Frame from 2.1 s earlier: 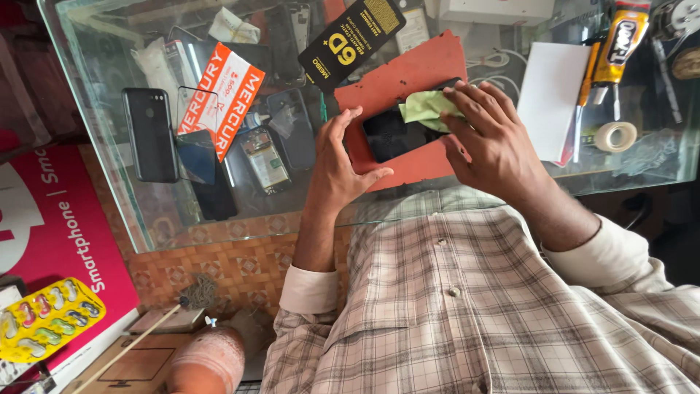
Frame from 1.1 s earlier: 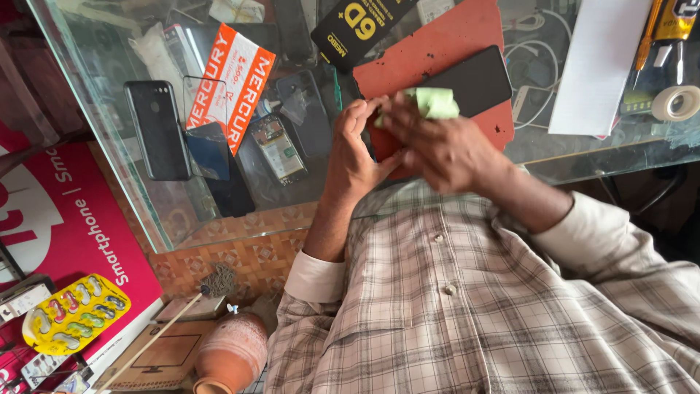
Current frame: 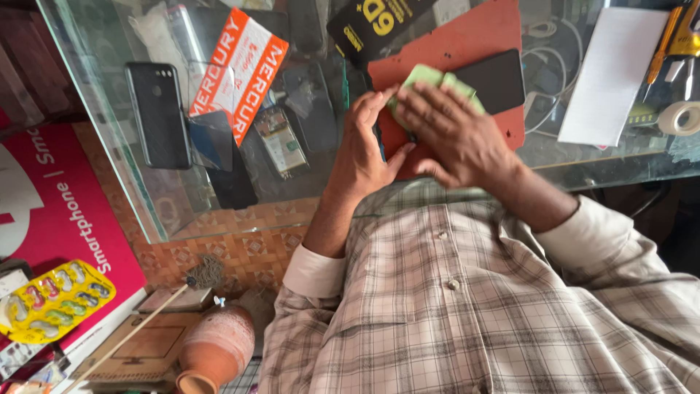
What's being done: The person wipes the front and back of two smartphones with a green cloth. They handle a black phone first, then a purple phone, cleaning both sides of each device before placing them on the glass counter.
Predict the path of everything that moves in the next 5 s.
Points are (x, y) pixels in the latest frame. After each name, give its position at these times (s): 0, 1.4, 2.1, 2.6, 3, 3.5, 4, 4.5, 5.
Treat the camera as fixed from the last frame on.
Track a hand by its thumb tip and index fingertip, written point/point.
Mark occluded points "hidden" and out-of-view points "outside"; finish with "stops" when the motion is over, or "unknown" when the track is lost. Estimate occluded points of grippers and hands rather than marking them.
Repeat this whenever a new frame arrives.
purple smartphone with black screen: (459, 93) (468, 90) (465, 92) (464, 91) (463, 92) (466, 92) (470, 90) (473, 87) (467, 91)
green cloth: (440, 92) (471, 111) (477, 117) (476, 116) (479, 119) (471, 106) (445, 109) (451, 88) (504, 84)
left hand: (413, 144)/(382, 94) (413, 133)/(391, 93) (392, 138)/(387, 95) (389, 142)/(386, 95) (387, 145)/(384, 95) (398, 141)/(386, 93) (414, 136)/(391, 90) stops
right hand: (419, 172)/(415, 104) (419, 169)/(437, 106) (426, 172)/(440, 113) (428, 166)/(444, 116) (428, 165)/(444, 119) (440, 157)/(444, 103) (418, 168)/(430, 105) (414, 161)/(430, 93) (410, 147)/(453, 74)

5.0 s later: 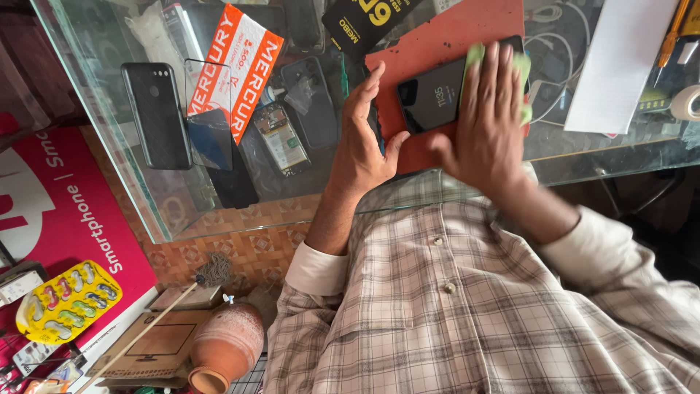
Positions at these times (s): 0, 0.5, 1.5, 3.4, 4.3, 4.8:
purple smartphone with black screen: (459, 85) (459, 85) (459, 85) (358, 126) (388, 131) (403, 129)
green cloth: (498, 79) (431, 106) (451, 97) (524, 142) stops
clear spray bottle: hidden hidden hidden hidden (515, 176) (495, 145)
left hand: (406, 130)/(375, 86) (405, 133)/(368, 87) (409, 133)/(369, 88) (331, 109)/(334, 79) (333, 123)/(378, 75) (358, 124)/(408, 80)
right hand: (402, 146)/(445, 69) (400, 168)/(419, 95) (395, 158)/(411, 83) unknown

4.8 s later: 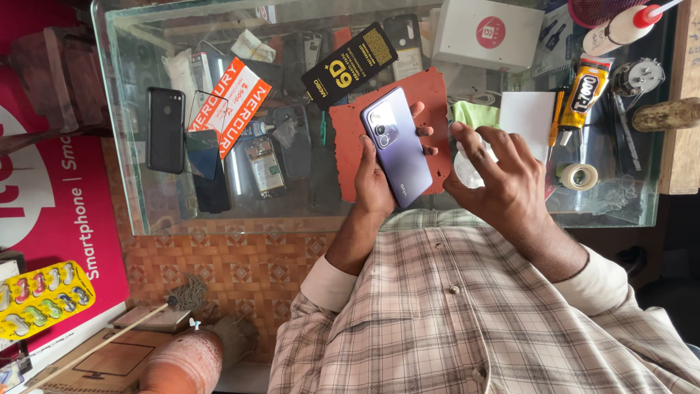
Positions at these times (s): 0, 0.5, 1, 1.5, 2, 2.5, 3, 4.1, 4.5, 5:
purple smartphone with black screen: (397, 148) (406, 152) (392, 141) (399, 142) (424, 151) (398, 142) (392, 156) (397, 161) (403, 160) (397, 157)
green cloth: (476, 116) (476, 116) (476, 116) (476, 116) (476, 116) (476, 116) (476, 116) (527, 107) (517, 114) (544, 140)
clear spray bottle: (472, 166) (470, 166) (459, 189) (465, 179) (457, 164) (472, 175) (597, 67) (584, 44) stops
white paper sheet: (526, 123) (526, 123) (526, 123) (526, 123) (526, 123) (526, 123) (526, 123) (526, 123) (526, 123) (531, 201)
left hand: (359, 135)/(406, 107) (374, 141)/(413, 107) (347, 135)/(388, 95) (354, 133)/(399, 93) (394, 149)/(425, 106) (348, 136)/(395, 91) (343, 146)/(385, 108) (349, 144)/(386, 112) (356, 143)/(403, 115) (352, 143)/(396, 112)
right hand: (450, 169)/(455, 121) (448, 166)/(456, 117) (446, 198)/(434, 152) (451, 183)/(451, 139) (441, 163)/(444, 115) (454, 183)/(460, 136) (556, 73)/(677, 32) (557, 88)/(551, 83) (507, 146)/(518, 109) (525, 132)/(550, 128)

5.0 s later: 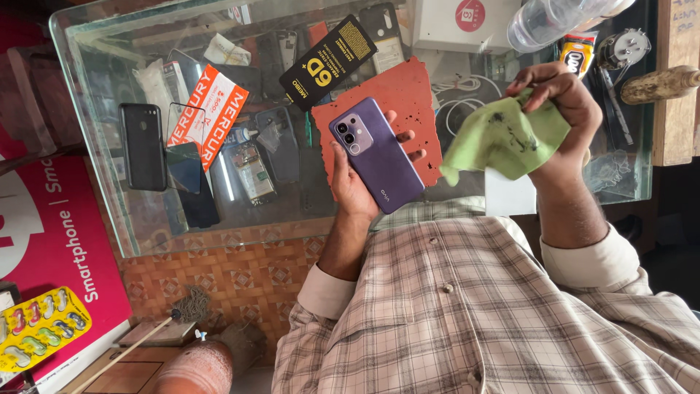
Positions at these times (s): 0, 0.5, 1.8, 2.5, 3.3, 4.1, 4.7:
purple smartphone with black screen: (377, 155) (405, 180) (395, 167) (422, 162) (420, 159) (423, 164) (423, 164)
green cloth: (505, 138) (492, 147) (476, 152) (413, 122) (420, 124) (415, 138) (415, 123)
white paper sheet: (510, 194) (503, 197) (493, 204) (599, 220) hidden hidden hidden
left hand: (331, 145)/(373, 109) (364, 166)/(428, 141) (357, 148)/(414, 130) (376, 137)/(403, 99) (378, 141)/(409, 103) (382, 143)/(414, 106) (373, 152)/(414, 106)
right hand: (503, 117)/(528, 111) (532, 125)/(497, 123) (492, 136)/(479, 143) (419, 162)/(406, 147) (426, 148)/(416, 130) (420, 165)/(408, 141) (417, 160)/(406, 137)

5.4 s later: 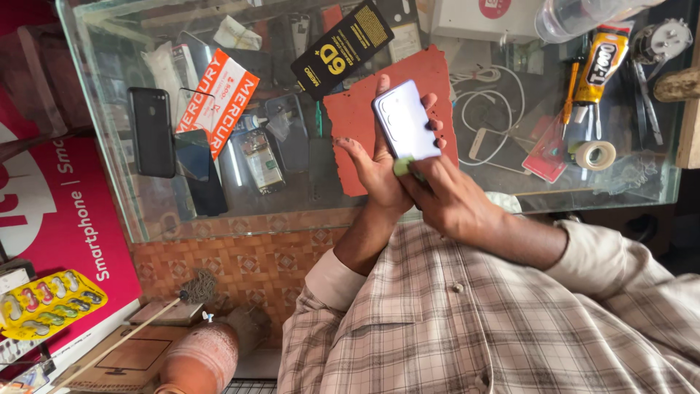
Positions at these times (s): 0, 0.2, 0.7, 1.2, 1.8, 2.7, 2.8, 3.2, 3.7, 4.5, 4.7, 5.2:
purple smartphone with black screen: (412, 140) (427, 155) (423, 155) (426, 159) (415, 152) (417, 154) (419, 157) (422, 157) (426, 151) (420, 151) (409, 138) (421, 145)
green cloth: (405, 166) (407, 118) (443, 89) (428, 113) (428, 120) (415, 116) (423, 100) (436, 90) (404, 119) (450, 96) (406, 154) (403, 109)
left hand: (331, 144)/(391, 87) (381, 154)/(409, 97) (429, 158)/(412, 108) (434, 185)/(438, 140) (393, 156)/(384, 95) (372, 153)/(399, 94) (377, 152)/(403, 97) (394, 149)/(412, 101) (393, 154)/(425, 121) (382, 163)/(412, 95) (340, 142)/(387, 76) (346, 146)/(394, 80)
right hand: (413, 192)/(394, 167) (410, 155)/(407, 131) (449, 128)/(432, 99) (428, 155)/(424, 120) (437, 154)/(426, 132) (417, 151)/(406, 126) (426, 144)/(413, 117) (434, 134)/(426, 101) (421, 147)/(416, 119) (446, 140)/(438, 114) (415, 170)/(402, 150) (404, 162)/(396, 135)

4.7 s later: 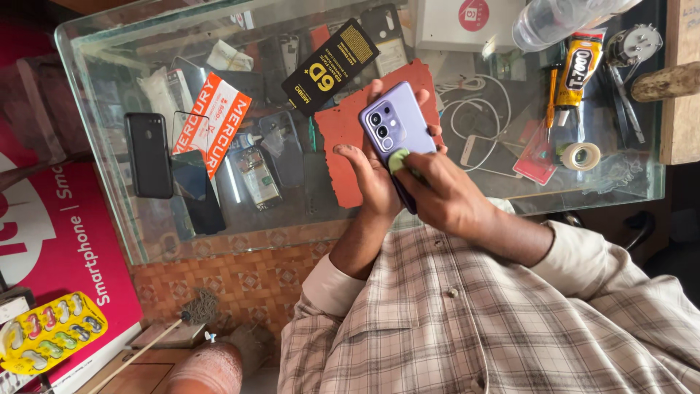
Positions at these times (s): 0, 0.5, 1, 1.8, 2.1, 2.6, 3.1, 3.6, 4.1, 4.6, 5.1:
purple smartphone with black screen: (402, 144) (415, 151) (391, 133) (374, 135) (356, 134) (366, 143) (384, 137) (381, 149) (377, 147) (393, 161) (428, 192)
green cloth: (400, 161) (396, 117) (389, 154) (420, 175) (410, 166) (416, 141) (391, 167) (439, 127) (435, 168) (427, 156) (400, 147)
left hand: (335, 151)/(379, 84) (341, 155)/(386, 88) (311, 141)/(358, 79) (335, 111)/(321, 97) (305, 122)/(304, 104) (329, 130)/(317, 100) (337, 131)/(330, 102) (321, 121)/(337, 101) (359, 128)/(323, 106) (394, 144)/(366, 116) (427, 190)/(408, 131)
right hand: (410, 176)/(397, 157) (399, 168)/(390, 142) (408, 183)/(385, 161) (428, 201)/(411, 184) (430, 187)/(408, 170) (417, 168)/(400, 157) (410, 180)/(401, 168) (430, 166)/(417, 150) (459, 188)/(439, 174) (441, 171)/(420, 154) (423, 180)/(402, 151)

